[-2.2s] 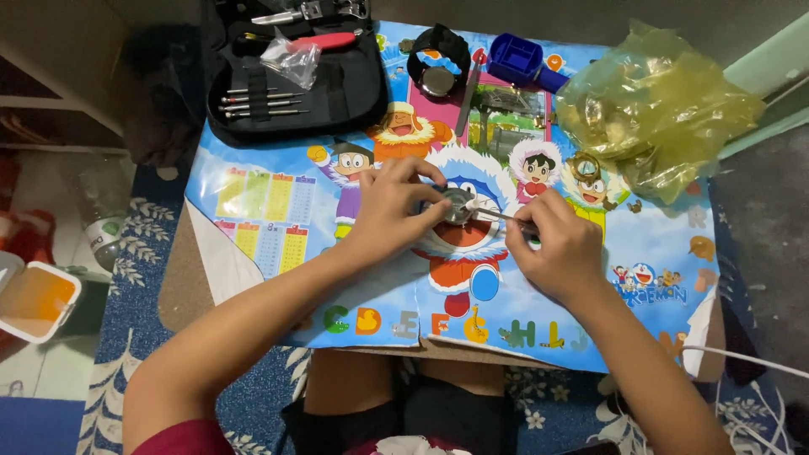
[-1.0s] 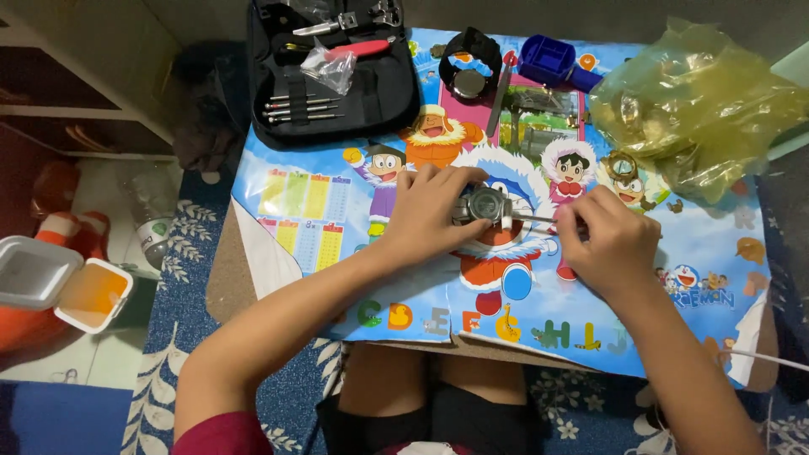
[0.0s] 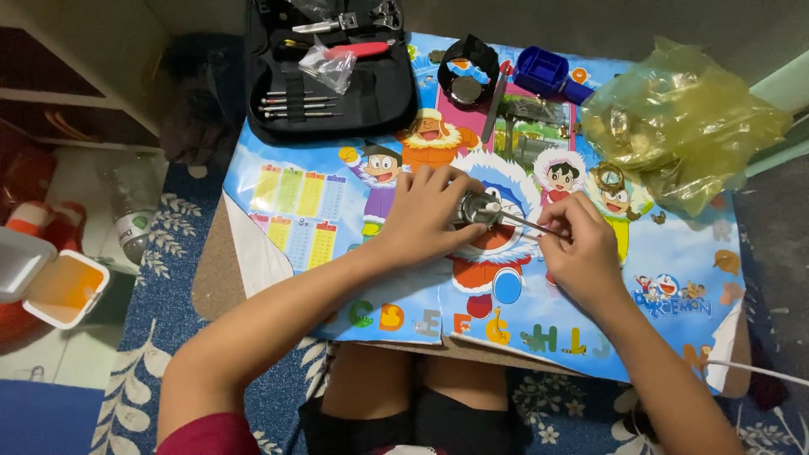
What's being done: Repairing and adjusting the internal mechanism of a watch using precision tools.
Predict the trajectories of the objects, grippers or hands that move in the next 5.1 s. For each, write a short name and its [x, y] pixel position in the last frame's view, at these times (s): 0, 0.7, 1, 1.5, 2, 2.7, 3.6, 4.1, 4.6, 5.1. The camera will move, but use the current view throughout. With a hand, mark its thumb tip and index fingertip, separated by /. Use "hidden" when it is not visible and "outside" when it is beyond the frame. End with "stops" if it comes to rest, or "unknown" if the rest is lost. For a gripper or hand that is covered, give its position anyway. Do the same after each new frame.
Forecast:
metal tweezers: [531, 225] [524, 229] [520, 225] [522, 223] [525, 226] [522, 222] stops
left hand: [482, 228]/[480, 189] [490, 216]/[469, 213] [486, 212]/[472, 209] [485, 220]/[484, 185] [483, 238]/[467, 186] [486, 235]/[473, 174] [483, 229]/[465, 191] [482, 231]/[467, 190] [481, 231]/[472, 186] [483, 231]/[475, 187]
right hand: [551, 238]/[541, 228] [544, 238]/[534, 232] [520, 234]/[528, 218] [525, 227]/[530, 229] [525, 228]/[532, 229] [526, 227]/[534, 226] [526, 228]/[527, 221] [523, 227]/[519, 218] stops

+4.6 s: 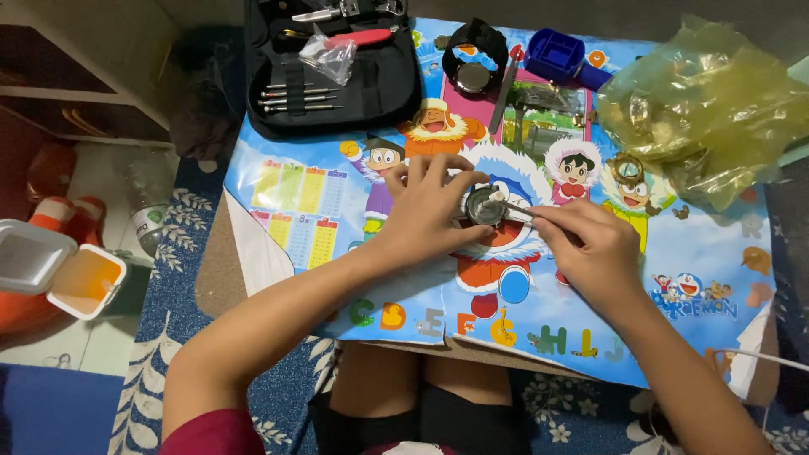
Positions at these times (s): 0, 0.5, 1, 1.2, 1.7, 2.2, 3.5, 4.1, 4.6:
right hand: [538, 220]/[533, 212] [539, 219]/[534, 214] [535, 221]/[533, 211] [533, 222]/[533, 215] [536, 221]/[543, 219] [537, 220]/[545, 223] [541, 222]/[547, 213] stops

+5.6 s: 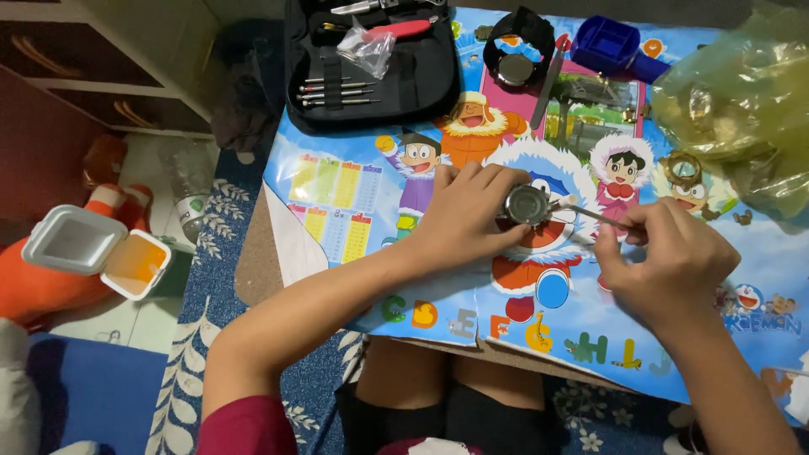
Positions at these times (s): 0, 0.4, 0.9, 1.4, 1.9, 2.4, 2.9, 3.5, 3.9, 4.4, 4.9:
metal tweezers: [594, 217] [587, 221] [576, 221] [577, 218] [577, 215] [578, 216] [578, 217] [577, 215] [580, 217] stops
small white cotton wad: [556, 206] [549, 204] [538, 205] [539, 199] [542, 196] stops
right hand: [614, 224]/[630, 225] [601, 221]/[612, 225] [590, 225]/[595, 223] [593, 219]/[599, 221] [595, 219]/[597, 215] [591, 219]/[595, 216] [591, 220]/[595, 214] [594, 219]/[596, 215] stops

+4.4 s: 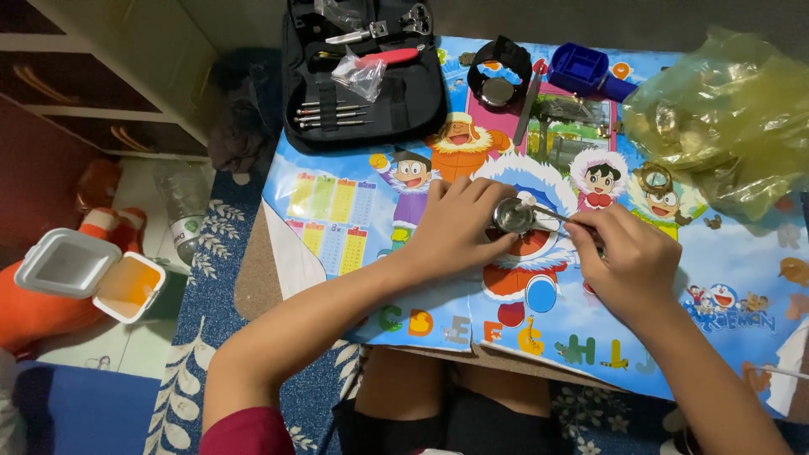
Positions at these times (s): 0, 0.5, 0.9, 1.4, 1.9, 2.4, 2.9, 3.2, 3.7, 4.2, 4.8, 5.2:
right hand: [576, 222]/[578, 218] [576, 228]/[576, 223] [580, 227]/[580, 223] [573, 227]/[579, 215] [572, 228]/[600, 196] [574, 228]/[602, 195] [574, 228]/[604, 194] [565, 231]/[589, 205] [568, 229]/[595, 202] [572, 229]/[598, 201] stops

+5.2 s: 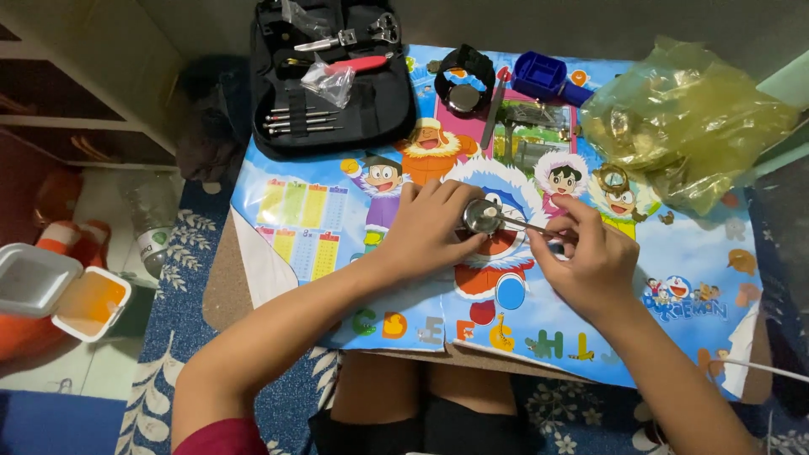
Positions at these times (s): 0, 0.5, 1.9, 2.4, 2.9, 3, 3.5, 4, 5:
left hand: [483, 240]/[482, 196] [483, 238]/[479, 197] [483, 238]/[481, 197] [528, 299]/[504, 279] unknown
right hand: [532, 225]/[555, 198] [529, 225]/[558, 195] [533, 225]/[564, 190] [535, 226]/[568, 190] [535, 223]/[565, 189] [535, 224]/[565, 188] [530, 228]/[559, 193] [535, 219]/[571, 181] [525, 222]/[531, 224]

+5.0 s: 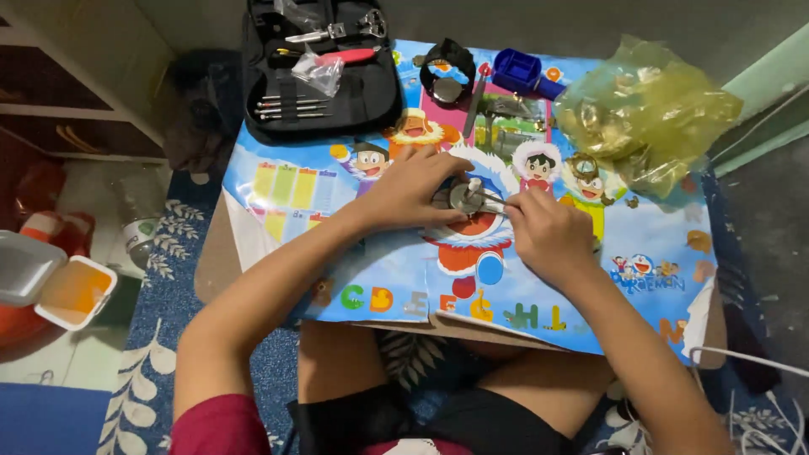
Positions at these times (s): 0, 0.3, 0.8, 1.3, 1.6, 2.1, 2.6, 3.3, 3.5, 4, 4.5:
left hand: [463, 222]/[467, 171] [463, 222]/[467, 169] [464, 221]/[469, 173] [465, 219]/[466, 178] [467, 217]/[468, 177] [467, 218]/[468, 174] [471, 217]/[470, 171] [463, 213]/[471, 170] [463, 213]/[469, 172] [459, 212]/[477, 152] [458, 209]/[475, 146]

